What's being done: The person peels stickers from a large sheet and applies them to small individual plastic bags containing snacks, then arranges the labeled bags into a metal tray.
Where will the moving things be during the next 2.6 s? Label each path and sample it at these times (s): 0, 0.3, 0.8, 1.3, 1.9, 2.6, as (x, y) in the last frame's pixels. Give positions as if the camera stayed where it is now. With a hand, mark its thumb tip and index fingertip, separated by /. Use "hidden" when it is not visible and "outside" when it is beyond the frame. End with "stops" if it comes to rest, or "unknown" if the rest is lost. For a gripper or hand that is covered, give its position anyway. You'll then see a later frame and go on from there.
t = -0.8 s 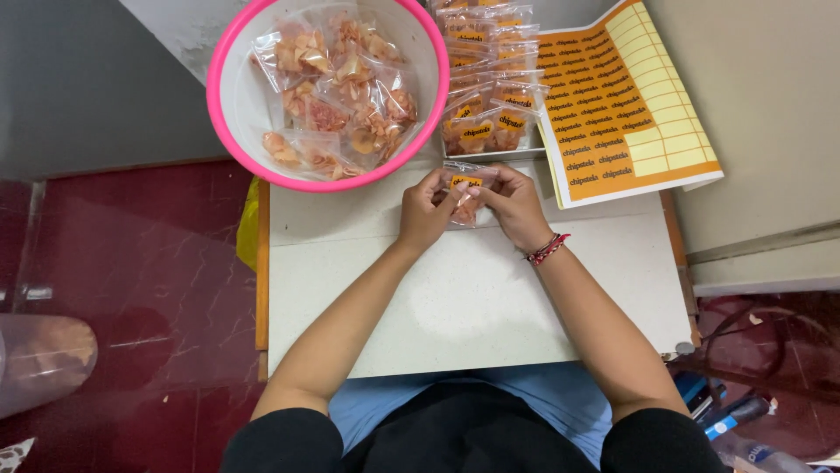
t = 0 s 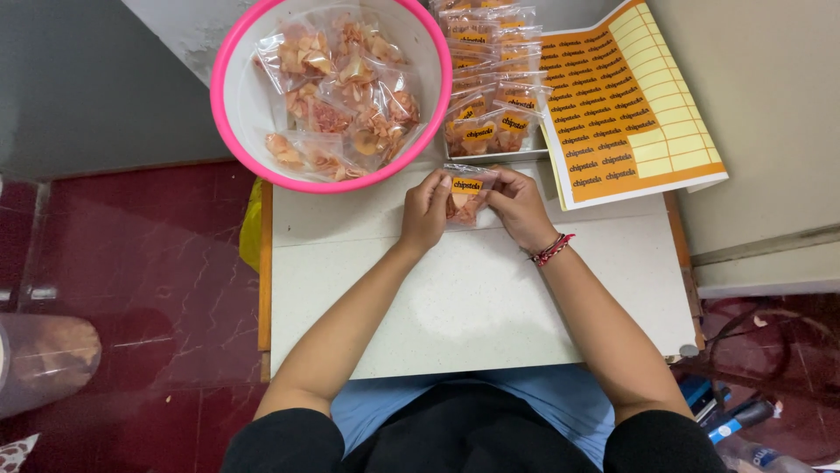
left hand: (449, 177)/(458, 194) (463, 184)/(460, 191) (451, 177)/(458, 198) (453, 186)/(460, 190) (458, 198)/(456, 193) (459, 182)/(447, 200)

